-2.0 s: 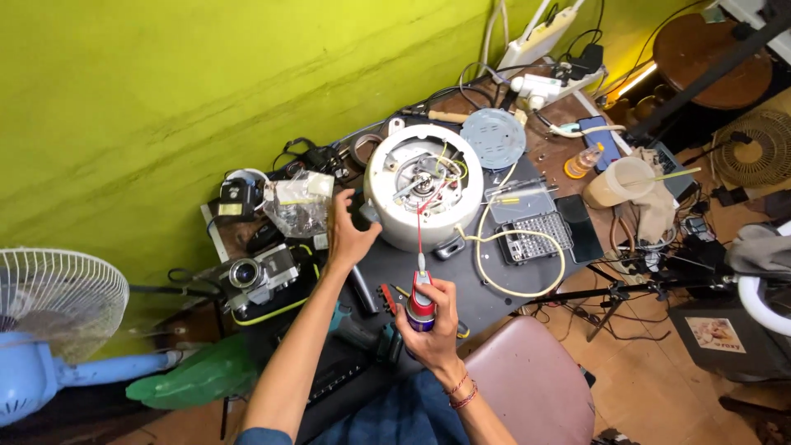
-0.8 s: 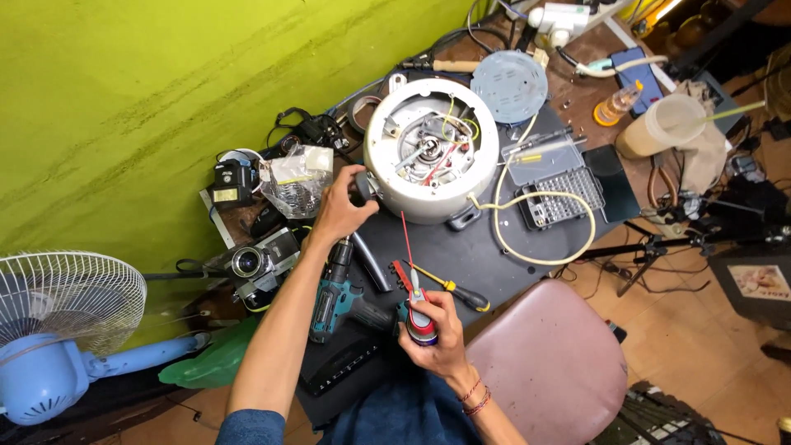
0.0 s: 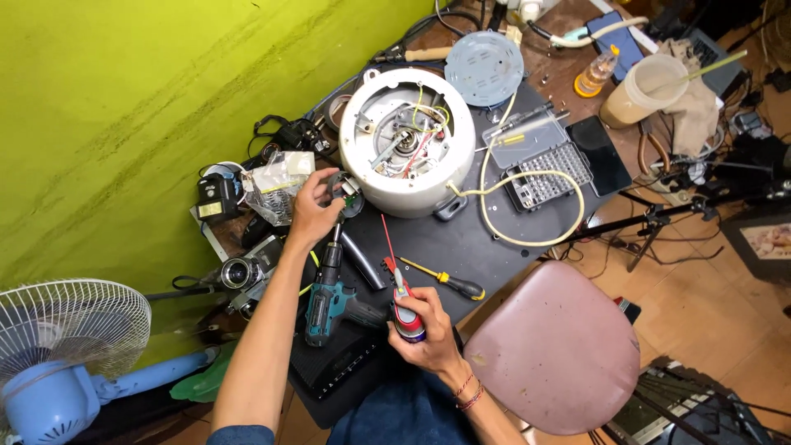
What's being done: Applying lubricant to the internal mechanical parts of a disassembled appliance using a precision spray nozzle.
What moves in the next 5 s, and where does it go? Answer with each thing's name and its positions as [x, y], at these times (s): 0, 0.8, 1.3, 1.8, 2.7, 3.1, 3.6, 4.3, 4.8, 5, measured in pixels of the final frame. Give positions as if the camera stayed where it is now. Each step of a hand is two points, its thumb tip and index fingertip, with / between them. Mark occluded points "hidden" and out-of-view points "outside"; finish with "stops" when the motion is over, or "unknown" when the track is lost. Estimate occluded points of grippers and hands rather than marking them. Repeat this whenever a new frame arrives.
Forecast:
blue and red lubricant spray can: [409, 320] [405, 304] [410, 302] [411, 293] stops
left hand: [339, 204]/[337, 172] [377, 233]/[387, 224] stops
right hand: [389, 322]/[400, 299] [383, 308]/[384, 281] [387, 302]/[389, 281] [385, 298]/[387, 276] [386, 292]/[388, 271] [387, 293]/[387, 270] [390, 292]/[392, 271] stops

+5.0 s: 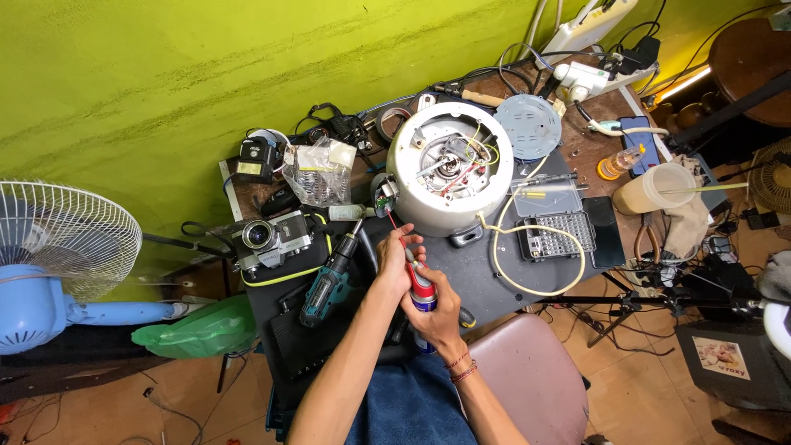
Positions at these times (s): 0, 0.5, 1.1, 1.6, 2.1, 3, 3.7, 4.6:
blue and red lubricant spray can: [423, 297] [423, 297] [423, 295] [438, 303] [446, 295] [544, 247] [610, 168] [603, 137]
left hand: [403, 233]/[413, 227] [402, 233]/[411, 226] [403, 232]/[413, 227] [420, 224]/[436, 225] [410, 219]/[426, 218] [497, 203]/[504, 197] [493, 209]/[507, 213] [494, 209]/[508, 213]
right hand: [405, 291]/[418, 271] [402, 291]/[416, 270] [404, 292]/[417, 269] [418, 297]/[435, 279] [426, 291]/[444, 272] [544, 234]/[593, 220] [612, 148]/[671, 132] [608, 118]/[651, 100]

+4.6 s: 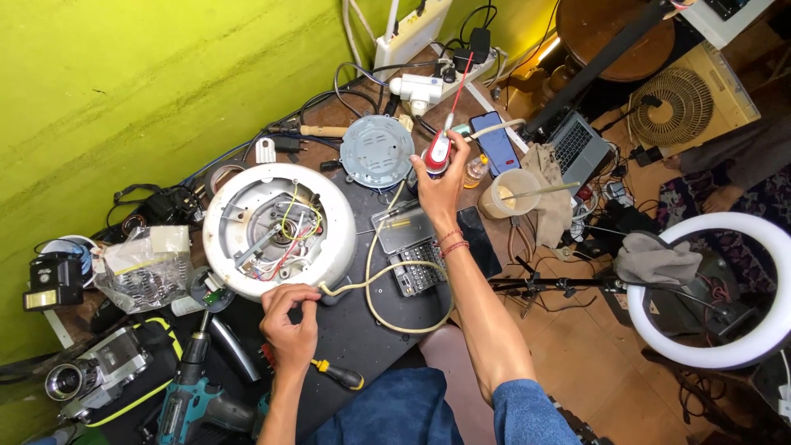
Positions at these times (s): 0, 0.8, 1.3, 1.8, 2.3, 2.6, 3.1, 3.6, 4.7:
blue and red lubricant spray can: [436, 158] [431, 165] [428, 174] stops
white rice cooker body: [279, 232] [279, 232] [279, 232] [282, 235] [284, 234] [285, 234] [285, 234] [287, 232] [282, 252]
left hand: [306, 296]/[320, 300] [316, 290]/[331, 295] [317, 321]/[323, 315] [292, 300]/[284, 294] [293, 298]/[287, 294] [294, 303]/[286, 295] [294, 311]/[282, 290] [297, 303]/[286, 284] [315, 288]/[290, 271]
right hand: [413, 157]/[447, 132] [405, 174]/[443, 149] [327, 285]/[349, 244] [305, 269]/[326, 225] [310, 271]/[325, 228] [312, 270]/[320, 232] [310, 274]/[313, 249] [294, 274]/[310, 276] [311, 276]/[313, 274]

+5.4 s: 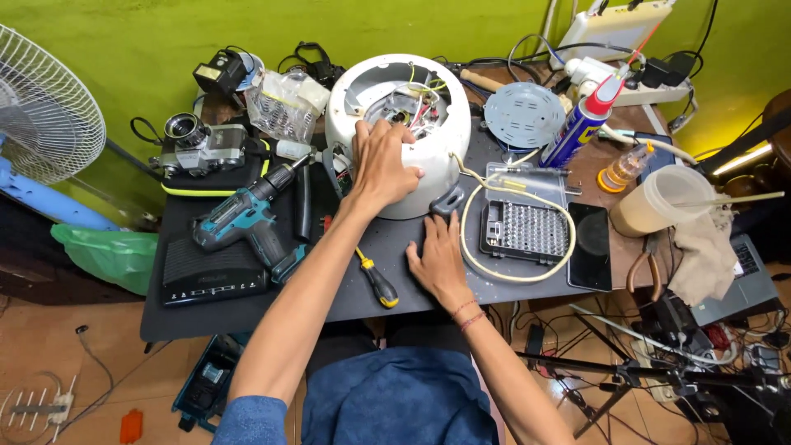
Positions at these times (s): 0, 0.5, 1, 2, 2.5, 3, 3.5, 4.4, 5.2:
white rice cooker body: [398, 133] [400, 132] [401, 130] [406, 140] [405, 147] [391, 144] [384, 148] [399, 142] [402, 141]
dark gray oval control panel: [336, 171] [336, 171] [336, 171] [336, 171] [336, 171] [336, 171] [336, 171] [336, 171] [359, 190]
left hand: [418, 174]/[410, 144] [421, 164]/[413, 136] [421, 160]/[416, 133] [439, 183]/[428, 154] [429, 193]/[421, 162] [404, 184]/[398, 155] [401, 194]/[397, 163] [432, 190]/[424, 147] [362, 213]/[336, 169]
right hand: [412, 244]/[426, 219] [414, 241]/[416, 218] [425, 242]/[443, 217] [416, 254]/[411, 251] [449, 183]/[438, 196] [480, 135]/[475, 129] [465, 178]/[464, 175] [458, 93]/[458, 91] [377, 168]/[373, 162]

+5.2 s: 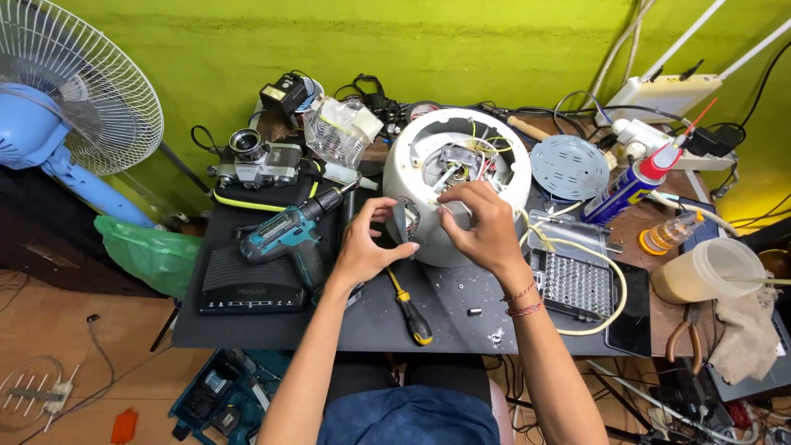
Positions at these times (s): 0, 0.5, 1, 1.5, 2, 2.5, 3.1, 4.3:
silver precision screwdriver: [577, 225] [577, 225] [577, 225] [577, 225] [577, 225] [577, 225] [575, 242] [616, 227]
left hand: [417, 249]/[395, 203] [419, 246]/[394, 204] [418, 242]/[399, 201] [431, 244]/[402, 206] [514, 242]/[513, 238] [567, 311]/[590, 264] [559, 309]/[577, 261] [570, 275]/[574, 248]
right hand: [441, 210]/[439, 203] [443, 206]/[441, 203] [448, 201]/[448, 201] [453, 202]/[453, 203] [534, 200]/[532, 200] [634, 254]/[635, 242] [609, 255]/[606, 248] [643, 240]/[634, 232]

